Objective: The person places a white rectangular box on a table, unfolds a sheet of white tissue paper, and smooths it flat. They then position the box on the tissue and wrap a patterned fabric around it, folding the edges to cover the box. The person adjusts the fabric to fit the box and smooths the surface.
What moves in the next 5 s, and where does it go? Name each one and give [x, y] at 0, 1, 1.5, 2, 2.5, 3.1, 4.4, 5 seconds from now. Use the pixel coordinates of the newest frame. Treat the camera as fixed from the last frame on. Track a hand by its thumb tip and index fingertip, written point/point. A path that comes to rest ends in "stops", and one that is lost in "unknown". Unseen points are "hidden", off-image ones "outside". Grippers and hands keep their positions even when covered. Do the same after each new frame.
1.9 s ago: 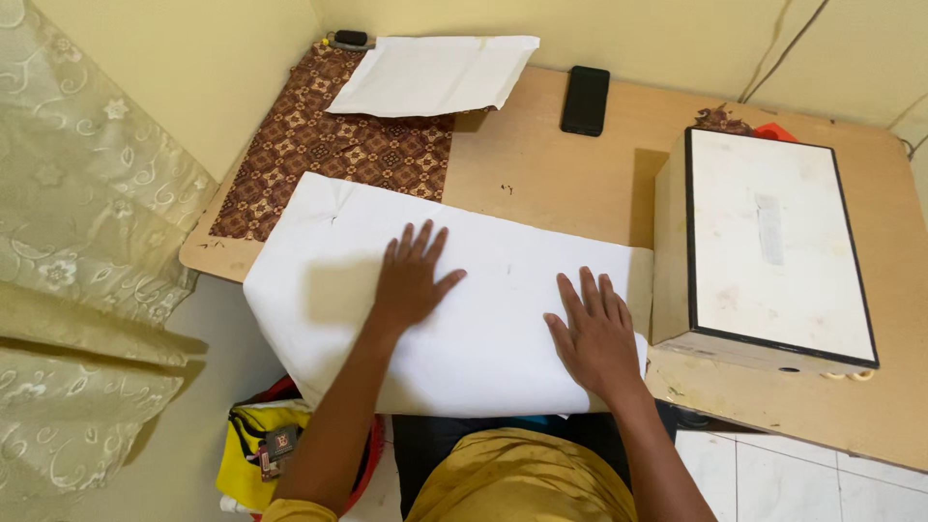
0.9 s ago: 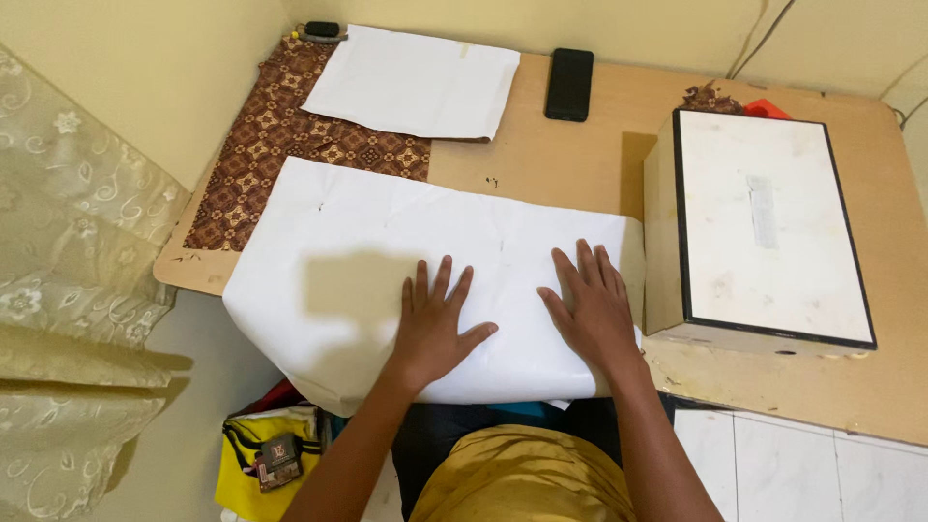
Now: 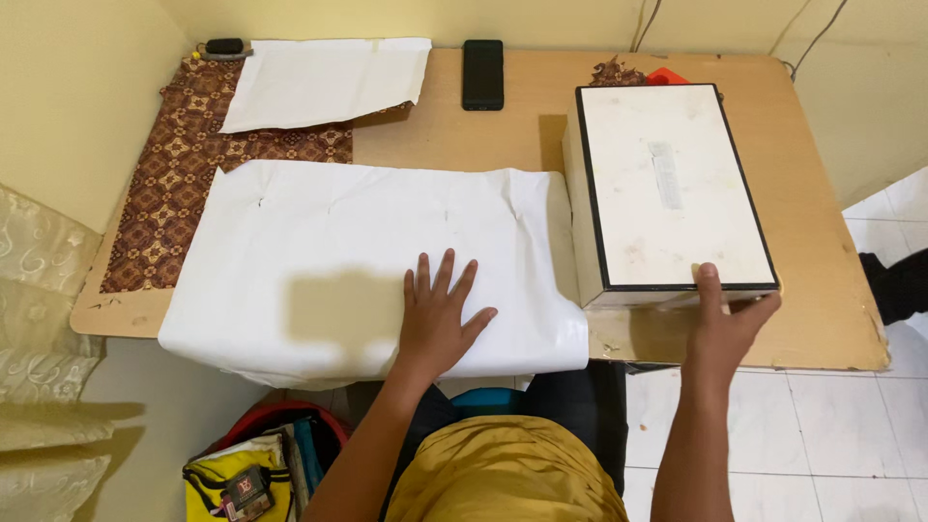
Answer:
white box with black trim: [668, 191] [664, 213] [662, 207] [693, 194] [578, 211] [572, 203] [581, 196] [574, 195]
large white wrapping sheet: [377, 273] [383, 265] [383, 265] [413, 266] [408, 277] [436, 265] [490, 272] [482, 267]
left hand: [492, 312]/[471, 265] [497, 299]/[474, 253] [500, 297]/[477, 252] [530, 285]/[505, 242] [485, 292]/[459, 258] [496, 282]/[482, 241] [406, 248]/[364, 219] [343, 226]/[325, 222]
right hand: [700, 267]/[772, 269] [701, 289]/[757, 297] [719, 297]/[765, 294] [788, 313]/[786, 313] [666, 280]/[677, 286] [665, 282]/[675, 285] [642, 280]/[651, 265] [637, 278]/[645, 262]

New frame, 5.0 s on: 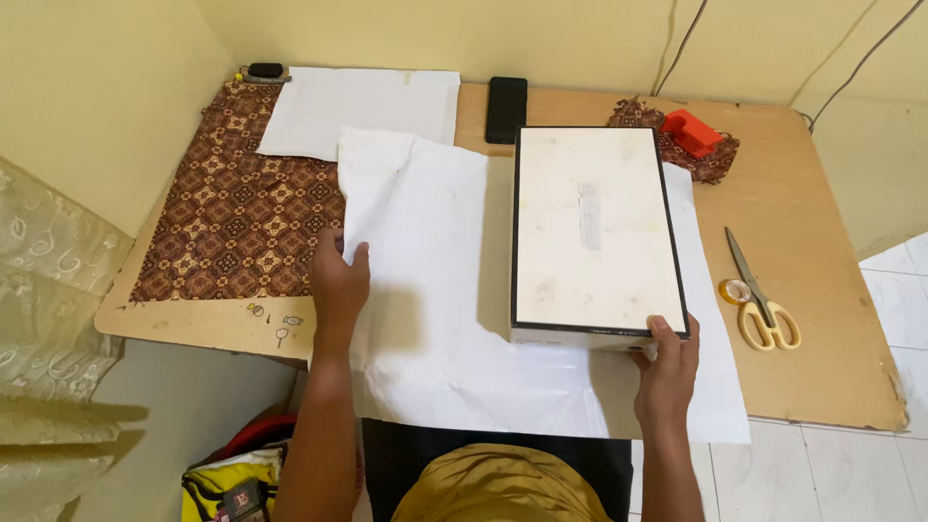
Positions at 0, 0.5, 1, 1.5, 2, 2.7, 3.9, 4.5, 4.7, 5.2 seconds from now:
white box with black trim: [596, 232] [528, 220] [500, 230] [548, 220] [548, 223] [541, 224] [517, 230] [517, 230] [517, 230] [512, 222]
large white wrapping sheet: [500, 297] [515, 343] [516, 353] [503, 342] [508, 367] stops
small patterned sheet with white back: [360, 107] [360, 107] [360, 107] [360, 107] [360, 103] [343, 66] [306, 292] stops
left hand: [366, 247]/[350, 242] [353, 237]/[330, 228] [346, 255]/[313, 242] [347, 211]/[360, 211] [364, 167]/[376, 139] [282, 78]/[279, 83] [420, 324]/[395, 281] [417, 317]/[394, 277] stops
right hand: [656, 321]/[665, 305] [592, 310]/[608, 294] [569, 312]/[590, 296] [613, 312]/[624, 301] [617, 312]/[628, 304] [612, 308]/[624, 301] [555, 371]/[600, 313] [554, 354]/[592, 303] [553, 351]/[590, 296] [537, 334]/[567, 282]

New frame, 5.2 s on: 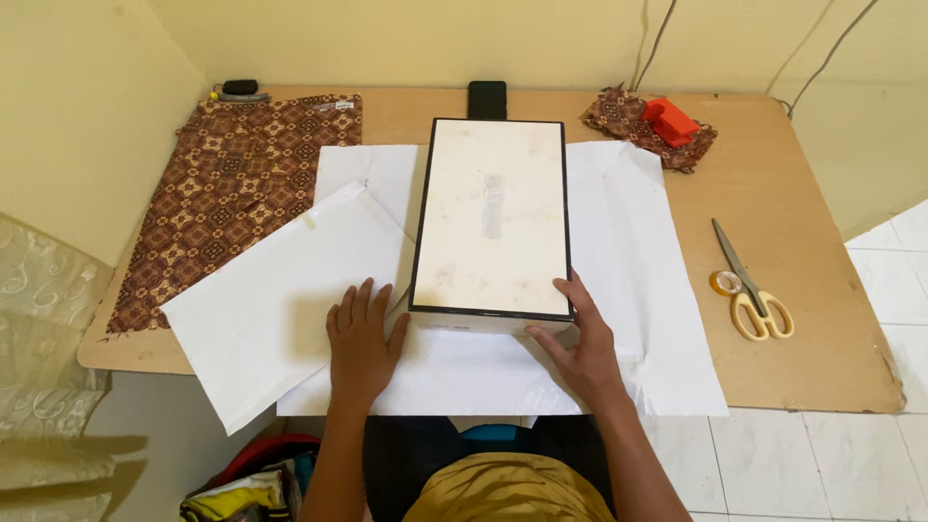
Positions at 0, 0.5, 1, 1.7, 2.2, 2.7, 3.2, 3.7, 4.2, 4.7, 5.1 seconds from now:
white box with black trim: [493, 220] [493, 245] [494, 241] [481, 238] [483, 237] [485, 159] stops
small patterned sheet with white back: [287, 300] [287, 297] [290, 294] [289, 293] [284, 330] [396, 463] [488, 388] [482, 286] [478, 285] [478, 280] [485, 272]
left hand: [404, 318]/[384, 287] [405, 309]/[383, 276] [421, 309]/[409, 268] [404, 316]/[389, 274] [358, 323]/[354, 315] outside [385, 322]/[388, 333] [409, 202]/[399, 197] [452, 327]/[438, 276] [450, 313]/[438, 268] [460, 296]/[446, 253]
right hand: [526, 332]/[553, 278] [542, 355]/[567, 304] [522, 354]/[577, 280] [517, 345]/[549, 283] [517, 341]/[564, 274] [511, 452]/[538, 307] [544, 356]/[555, 333] [557, 294]/[577, 262] [548, 291]/[548, 267] [541, 301]/[554, 258] [555, 298]/[578, 261]

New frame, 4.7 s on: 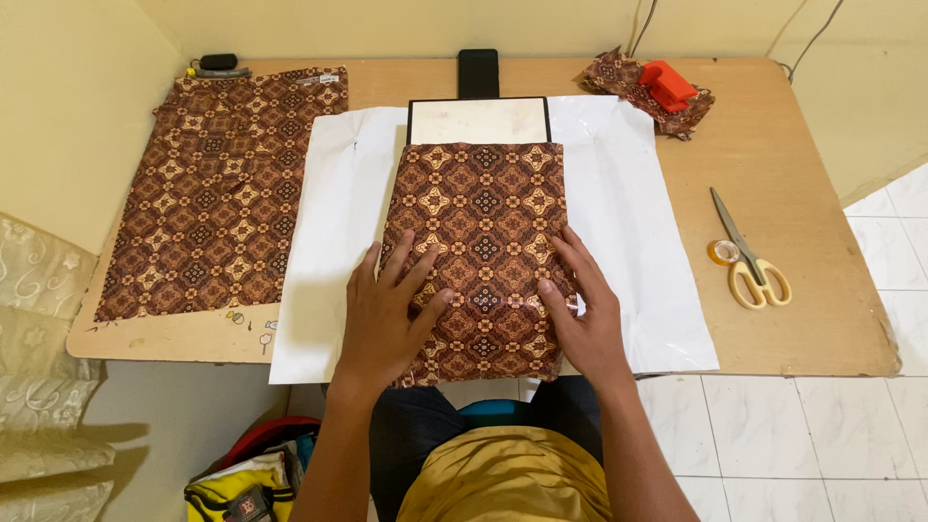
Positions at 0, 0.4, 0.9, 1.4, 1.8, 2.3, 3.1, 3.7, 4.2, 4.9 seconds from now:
small patterned sheet with white back: [476, 261] [482, 252] [476, 262] [453, 274] [454, 275] [444, 275] [448, 282] [454, 289] [457, 279] [457, 287]
left hand: [447, 295]/[434, 250] [457, 278]/[441, 234] [494, 286]/[486, 242] [477, 284]/[471, 269] [478, 287]/[472, 270] [499, 285]/[483, 240] [505, 297]/[492, 259] [497, 304]/[494, 273] [499, 312]/[496, 272] [495, 301]/[495, 268]
right hand: [541, 280]/[553, 237] [554, 278]/[577, 239] [551, 300]/[556, 274] [573, 219]/[594, 190] [595, 207]/[593, 209] [576, 242]/[585, 233] [566, 280]/[569, 281] [515, 209]/[532, 201] [519, 183]/[525, 175] [523, 191]/[520, 183]

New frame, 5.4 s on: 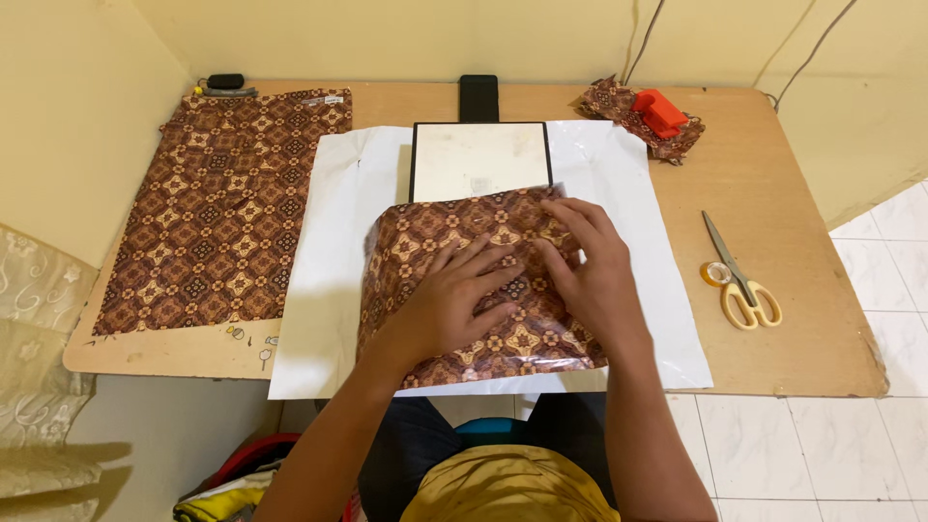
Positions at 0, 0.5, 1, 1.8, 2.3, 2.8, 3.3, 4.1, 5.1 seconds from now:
small patterned sheet with white back: [478, 287] [464, 278] [491, 271] [483, 266] [484, 270] [485, 272] [483, 273] [475, 242] [475, 237]
left hand: [513, 308]/[522, 266] [484, 290]/[468, 245] [482, 267]/[465, 233] [413, 214]/[397, 219] [414, 290]/[399, 292] [403, 332]/[383, 301] [478, 338]/[458, 287] [513, 326]/[469, 296] [516, 307]/[498, 268]
right hand: [537, 244]/[541, 205] [518, 281]/[525, 233] [509, 272]/[511, 233] [471, 280]/[516, 233] [470, 278]/[514, 230] [468, 279]/[510, 229] [476, 277]/[505, 230] [516, 327]/[523, 285] [526, 295]/[535, 259]

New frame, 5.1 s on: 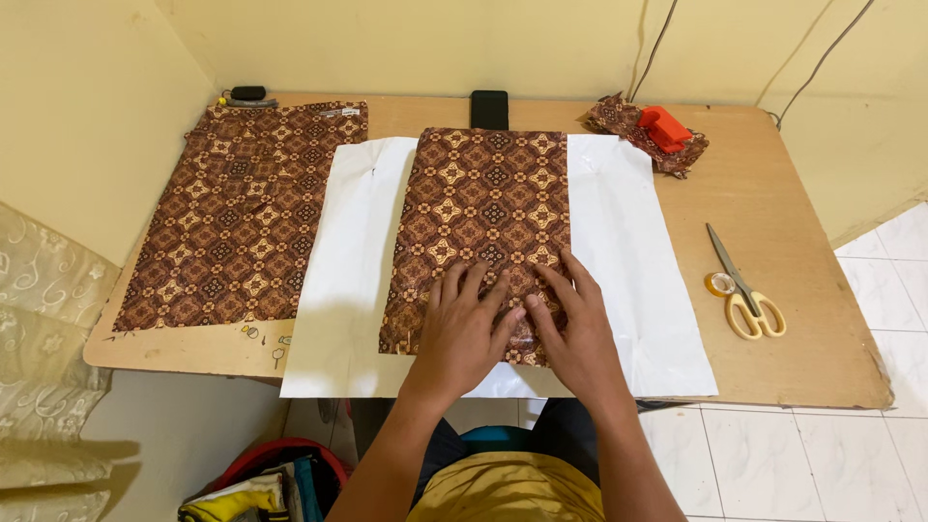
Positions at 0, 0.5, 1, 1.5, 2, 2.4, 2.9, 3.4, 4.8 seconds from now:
white box with black trim: [472, 168] [472, 168] [472, 168] [472, 168] [463, 337] [466, 329] hidden hidden hidden
small patterned sheet with white back: [481, 244] [483, 233] [482, 230] [483, 229] [483, 234] [478, 228] [484, 249] [478, 254] [486, 264]
left hand: [520, 311]/[503, 274] [527, 301]/[508, 261] [493, 319]/[485, 274] [493, 331]/[472, 268] [464, 341]/[388, 323] [457, 335]/[412, 313] [382, 281]/[373, 266] [383, 322]/[342, 305] [369, 311]/[365, 276]
right hand: [530, 300]/[539, 265] [535, 287]/[545, 248] [514, 310]/[514, 283] [505, 327]/[515, 282] [538, 305]/[545, 271] [531, 303]/[540, 273] [462, 381]/[490, 329] [597, 193]/[612, 163] [603, 303]/[613, 268]

